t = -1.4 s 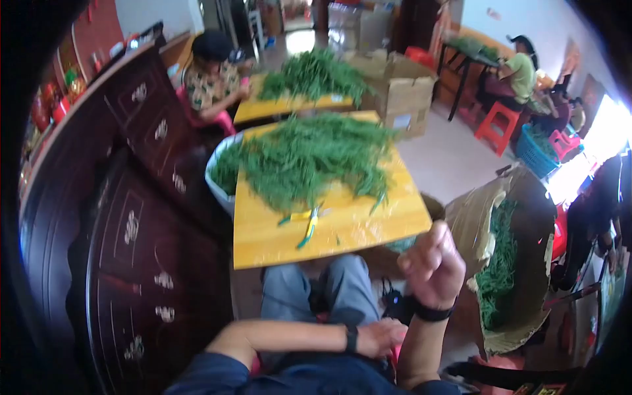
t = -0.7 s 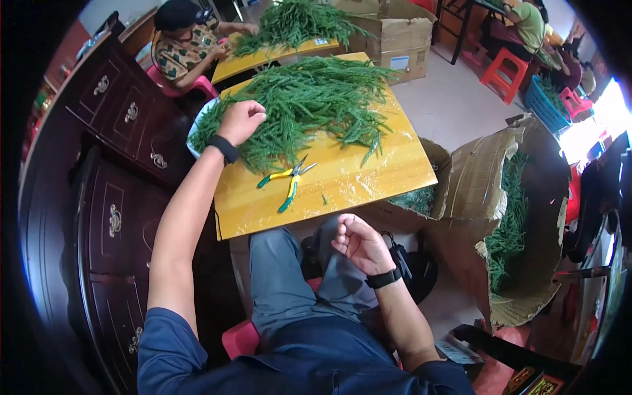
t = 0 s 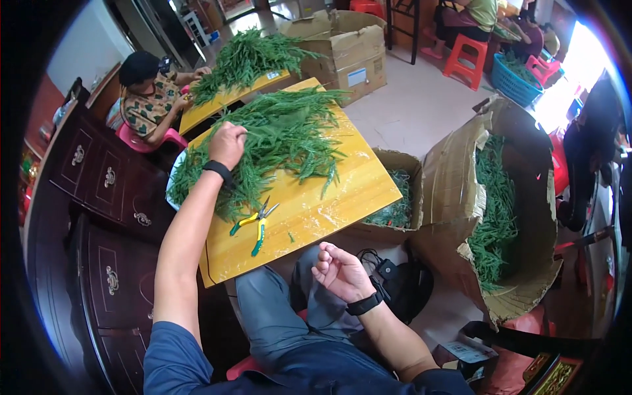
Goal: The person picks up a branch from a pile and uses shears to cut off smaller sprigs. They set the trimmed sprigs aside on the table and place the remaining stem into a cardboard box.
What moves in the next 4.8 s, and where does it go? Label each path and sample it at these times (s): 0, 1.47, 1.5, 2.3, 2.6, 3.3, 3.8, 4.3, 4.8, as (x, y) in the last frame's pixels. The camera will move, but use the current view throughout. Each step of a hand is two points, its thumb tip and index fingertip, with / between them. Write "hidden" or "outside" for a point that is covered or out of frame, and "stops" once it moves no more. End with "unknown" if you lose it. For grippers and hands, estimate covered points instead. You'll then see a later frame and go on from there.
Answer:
green needled branch: hidden (366, 205) (367, 205) (368, 213) (368, 214) (364, 213) (324, 236) (316, 236) (287, 247)
left hand: (244, 136)/(244, 133) (265, 256)/(276, 257) (259, 253)/(270, 254) (253, 286)/(259, 286) (259, 294)/(267, 291) (264, 265)/(278, 253) (283, 245)/(296, 235) (272, 249)/(280, 239) (245, 251)/(253, 246)
right hand: (332, 248)/(324, 247) (398, 219)/(389, 215) (397, 219)/(389, 215) (396, 220)/(382, 217) (396, 219)/(382, 216) (386, 218)/(375, 216) (345, 231)/(334, 230) (345, 226)/(333, 225) (319, 231)/(305, 233)

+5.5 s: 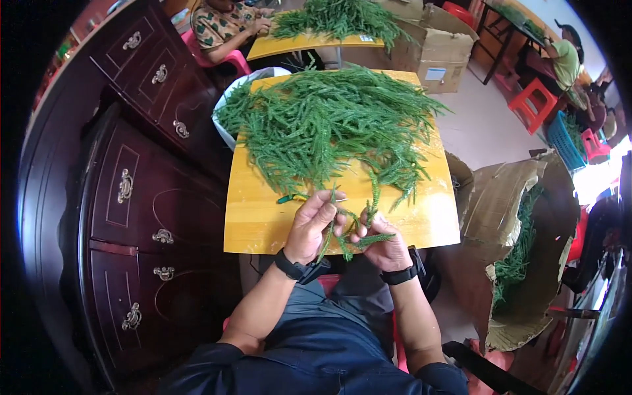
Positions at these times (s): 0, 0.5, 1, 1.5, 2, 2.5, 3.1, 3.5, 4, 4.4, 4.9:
left hand: (330, 205)/(343, 195) (339, 218)/(351, 211) (351, 222)/(358, 219) (345, 212)/(353, 200) (350, 209)/(354, 203) (356, 209)/(356, 205) (352, 204)/(356, 202) (356, 205)/(357, 205) (364, 215)/(366, 208) (356, 216)/(358, 210) (354, 213)/(351, 213)
right hand: (377, 217)/(367, 216) (376, 215)/(373, 213) (369, 222)/(369, 218) (363, 223)/(361, 216) (364, 213)/(362, 217) (373, 211)/(377, 208) (360, 219)/(366, 211) (362, 214)/(360, 215) (380, 207)/(374, 208) (374, 213)/(368, 213) (373, 214)/(369, 213)

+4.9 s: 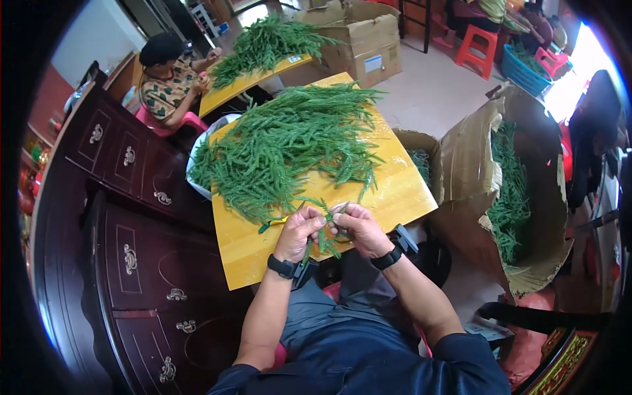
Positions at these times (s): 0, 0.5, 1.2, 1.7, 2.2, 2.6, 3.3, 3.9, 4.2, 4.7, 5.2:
green needled branch: (324, 226) (327, 227) (323, 230) (324, 228) (325, 228) (328, 230) (321, 233) (329, 249) (328, 241) (326, 227) (330, 227)
left hand: (322, 219)/(321, 220) (330, 221)/(329, 214) (325, 222)/(323, 215) (327, 222)/(325, 215) (318, 216)/(316, 209) (324, 219)/(323, 212) (312, 218)/(318, 216) (326, 242)/(324, 237) (322, 231)/(323, 224) (324, 222)/(321, 216) (323, 223)/(328, 221)
right hand: (338, 214)/(335, 214) (338, 209)/(334, 215) (333, 215)/(330, 225) (333, 213)/(325, 219) (331, 221)/(328, 225) (336, 223)/(336, 228) (330, 219)/(332, 228) (330, 230)/(335, 240) (329, 224)/(335, 234) (332, 219)/(332, 226) (336, 231)/(335, 230)

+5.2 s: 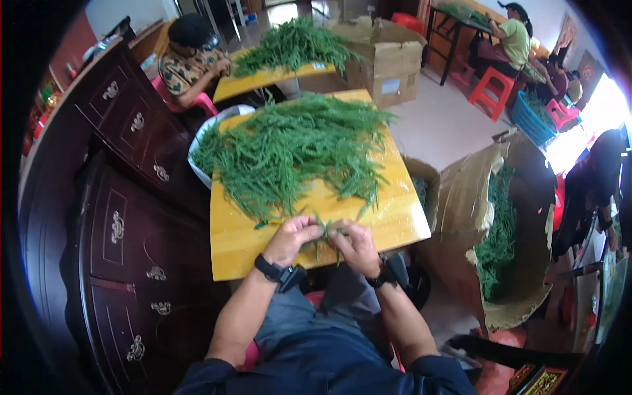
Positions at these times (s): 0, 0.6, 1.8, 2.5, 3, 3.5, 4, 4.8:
green needled branch: (325, 235) (325, 241) (319, 258) (321, 263) (320, 269) (320, 260) (326, 253) (325, 259)
left hand: (319, 229)/(324, 229) (322, 236)/(319, 229) (316, 252)/(309, 251) (314, 252)/(314, 252) (315, 260)/(306, 263) (311, 247)/(302, 248) (314, 235)/(315, 239) (311, 249)/(324, 257)
right hand: (331, 239)/(330, 238) (328, 238)/(330, 236) (323, 241)/(325, 249) (327, 241)/(325, 250) (321, 253)/(325, 260) (320, 239)/(322, 249) (330, 229)/(328, 239) (332, 242)/(329, 251)

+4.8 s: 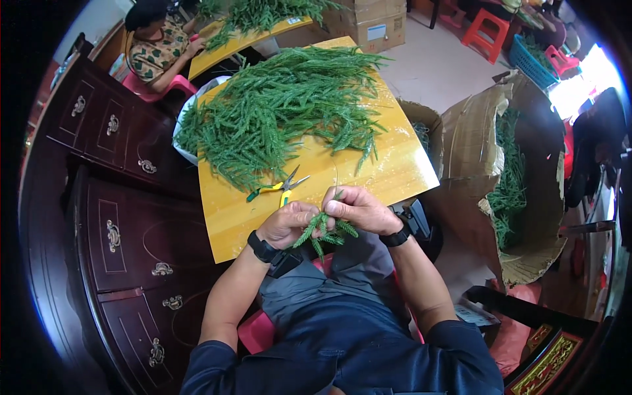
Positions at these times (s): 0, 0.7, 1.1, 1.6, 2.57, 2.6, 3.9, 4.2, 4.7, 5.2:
green needled branch: (326, 224) (327, 223) (346, 191) (405, 148) (384, 147) (386, 149) hidden hidden hidden hidden
small bunch of green sprigs: (354, 131) (354, 131) (354, 131) (349, 125) (369, 130) (370, 134) (374, 156) (374, 154) (363, 152) (352, 143)
left hand: (308, 215)/(326, 221) (323, 216)/(315, 214) (329, 175)/(327, 169) (348, 152)/(359, 135) (366, 158)/(376, 140) (370, 164)/(380, 147) (364, 151)/(355, 138) (366, 153)/(359, 136) (356, 145)/(346, 132) (280, 130)/(276, 120)
right hand: (330, 204)/(329, 215) (325, 196)/(333, 204) (355, 165)/(351, 175) (412, 155)/(415, 152) (391, 153)/(386, 146) (391, 152)/(387, 144) (377, 157)/(373, 148) (386, 154)/(383, 141) (405, 151)/(413, 140) (339, 188)/(340, 161)

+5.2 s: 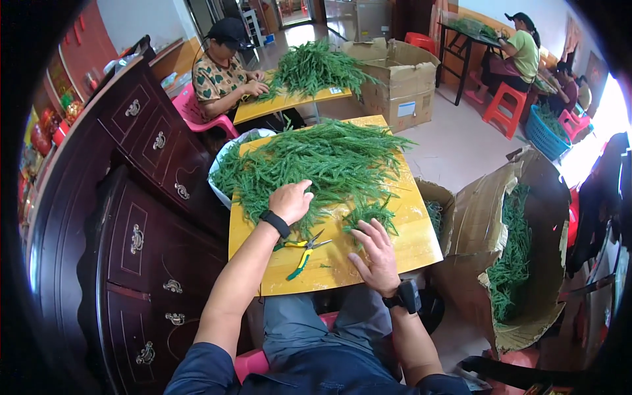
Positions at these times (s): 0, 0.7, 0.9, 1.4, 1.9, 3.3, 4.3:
green needled branch: hidden (349, 238) (366, 245) (374, 236) (362, 234) (363, 259) (361, 252)
left hand: (312, 195)/(310, 185) (322, 222)/(331, 220) (346, 244)/(351, 231) (309, 213)/(319, 207) (306, 226)/(314, 224) (352, 254)/(357, 249) (352, 242)/(363, 231)
right hand: (355, 253)/(360, 231) (359, 250)/(366, 229) (359, 252)/(362, 234) (387, 239)/(378, 235) (384, 240)/(375, 232) (369, 252)/(369, 252) (366, 243)/(368, 240)

